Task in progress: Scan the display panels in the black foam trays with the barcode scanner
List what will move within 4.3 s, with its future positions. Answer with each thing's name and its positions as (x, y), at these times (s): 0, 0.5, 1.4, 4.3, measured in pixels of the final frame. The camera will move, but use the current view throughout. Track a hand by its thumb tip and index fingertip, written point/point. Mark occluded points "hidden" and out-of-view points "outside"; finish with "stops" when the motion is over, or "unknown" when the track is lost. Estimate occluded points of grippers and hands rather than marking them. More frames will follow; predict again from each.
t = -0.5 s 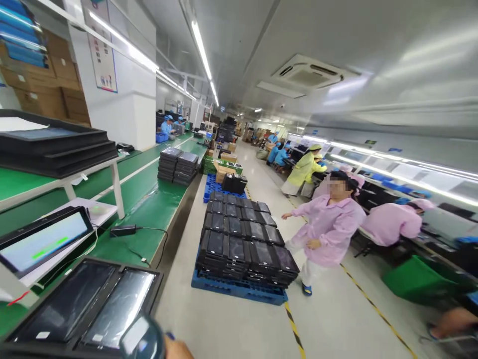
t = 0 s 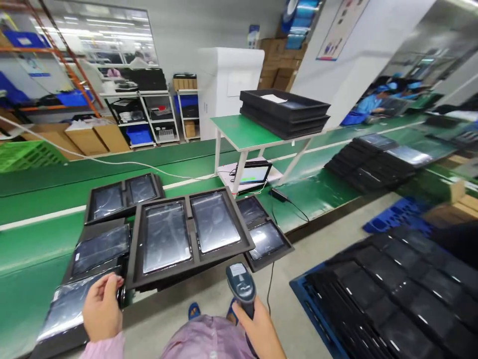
handheld barcode scanner: (241, 284) (240, 278) (238, 267) hidden
black foam tray with two panels: (190, 231) (193, 232) (195, 233) (269, 227)
left hand: (119, 272)/(116, 271) (136, 262)/(134, 256) (137, 264)/(137, 257) (229, 215)/(228, 212)

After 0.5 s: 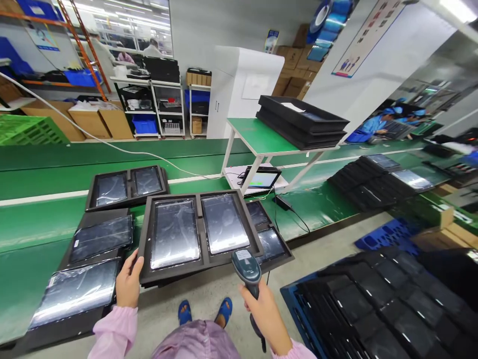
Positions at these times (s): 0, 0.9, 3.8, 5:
handheld barcode scanner: (250, 281) (248, 270) hidden (286, 264)
black foam tray with two panels: (200, 229) (202, 231) (278, 232) (268, 233)
left hand: (142, 256)/(138, 248) (142, 257)/(141, 250) (242, 217)/(239, 213) (223, 202)/(216, 201)

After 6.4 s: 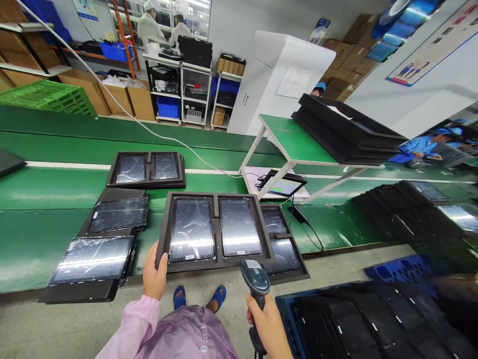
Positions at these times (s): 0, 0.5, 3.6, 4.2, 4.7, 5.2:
handheld barcode scanner: (255, 278) (204, 294) (284, 278) (255, 272) (207, 289) (203, 288)
black foam tray with two panels: (216, 230) (218, 233) (280, 240) stops
right hand: (246, 291)/(248, 295) (197, 316)/(199, 317) (279, 291)/(275, 295) (250, 285)/(250, 286) (201, 309)/(206, 313) (198, 307)/(198, 305)

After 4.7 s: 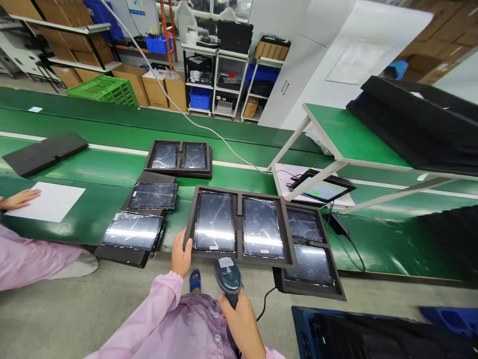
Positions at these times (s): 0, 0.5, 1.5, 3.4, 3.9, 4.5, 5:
handheld barcode scanner: (228, 276) (223, 274) (296, 217) hidden hidden (285, 280) (271, 271)
black foam tray with two panels: (239, 225) (240, 226) (234, 220) (311, 240) stops
left hand: (190, 238)/(188, 228) (189, 239)/(189, 229) (193, 218)/(187, 218) (295, 206)/(292, 203) (202, 251)/(204, 241) (201, 243)/(207, 234) (202, 243)/(208, 234)
right hand: (221, 293)/(225, 297) (218, 290)/(218, 288) (290, 225)/(288, 220) unknown

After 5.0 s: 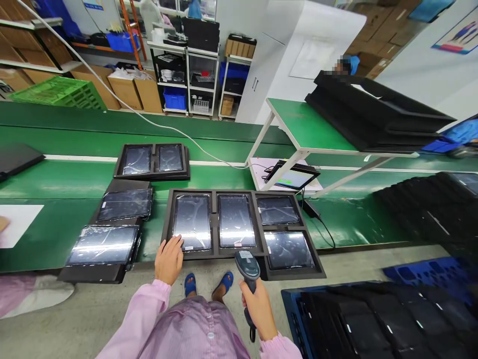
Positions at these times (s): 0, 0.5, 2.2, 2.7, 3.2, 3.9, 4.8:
handheld barcode scanner: (247, 266) (215, 275) (296, 250) hidden hidden (312, 283) (247, 259)
black foam tray with two panels: (214, 222) (215, 226) (226, 227) (295, 234) (288, 236) (287, 230) (287, 230)
left hand: (179, 250)/(185, 239) (168, 250)/(168, 239) unknown
right hand: (240, 278)/(242, 281) (207, 292)/(211, 289) (288, 258)/(282, 252) unknown

